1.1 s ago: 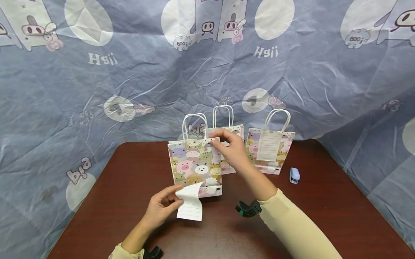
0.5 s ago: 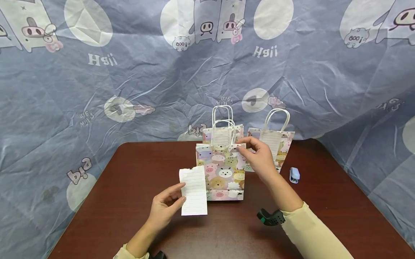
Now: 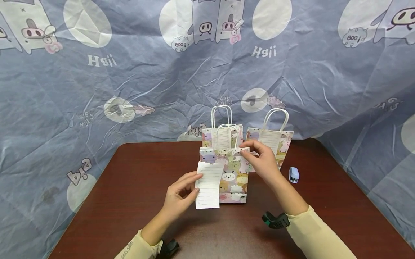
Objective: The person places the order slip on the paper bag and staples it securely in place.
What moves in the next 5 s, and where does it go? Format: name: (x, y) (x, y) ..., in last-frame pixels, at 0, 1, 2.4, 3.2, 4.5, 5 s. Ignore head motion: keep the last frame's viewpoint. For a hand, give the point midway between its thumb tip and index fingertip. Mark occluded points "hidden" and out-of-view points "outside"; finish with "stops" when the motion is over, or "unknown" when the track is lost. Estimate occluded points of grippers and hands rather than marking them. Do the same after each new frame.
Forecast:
white lined order slip: (209, 185) (226, 165) stops
left hand: (204, 183) (223, 158) (215, 139) (223, 152) stops
right hand: (245, 149) (248, 148) (239, 151) (239, 150) (258, 145) (299, 150)

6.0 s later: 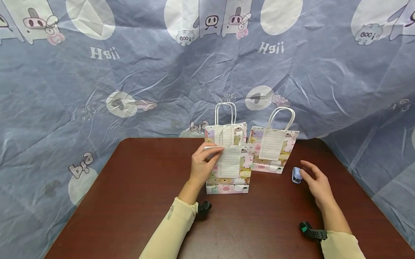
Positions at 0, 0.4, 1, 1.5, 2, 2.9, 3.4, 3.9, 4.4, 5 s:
small light-blue stapler: (297, 175) (297, 174) (296, 176) (299, 174) (304, 169) (308, 152) (300, 147) (268, 149) (247, 147) (231, 147)
right hand: (306, 165) (301, 169) (299, 171) (303, 169) (310, 164) (313, 152) (301, 148) (270, 151) (249, 148) (236, 146)

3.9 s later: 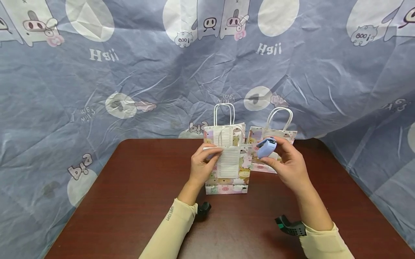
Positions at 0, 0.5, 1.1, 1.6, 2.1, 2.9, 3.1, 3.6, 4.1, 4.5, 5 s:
small light-blue stapler: (266, 148) (245, 146) (230, 146) stops
right hand: (268, 150) (248, 148) (235, 146) (232, 146) (232, 146) (231, 147) stops

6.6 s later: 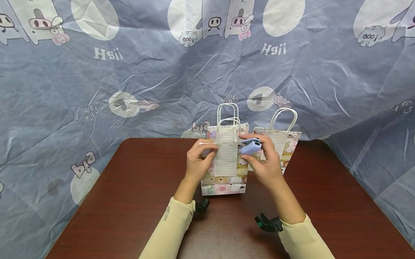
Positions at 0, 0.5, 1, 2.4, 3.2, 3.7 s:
animal-print paper bag: (224, 168) (206, 156) (185, 149) (179, 154) stops
white lined order slip: (226, 159) (206, 148) (184, 141) (177, 146) stops
small light-blue stapler: (250, 147) (284, 141) (312, 137) (300, 169) (297, 174) (297, 174)
left hand: (222, 149) (198, 138) (173, 132) (167, 137) stops
right hand: (248, 146) (285, 138) (319, 136) (306, 164) stops

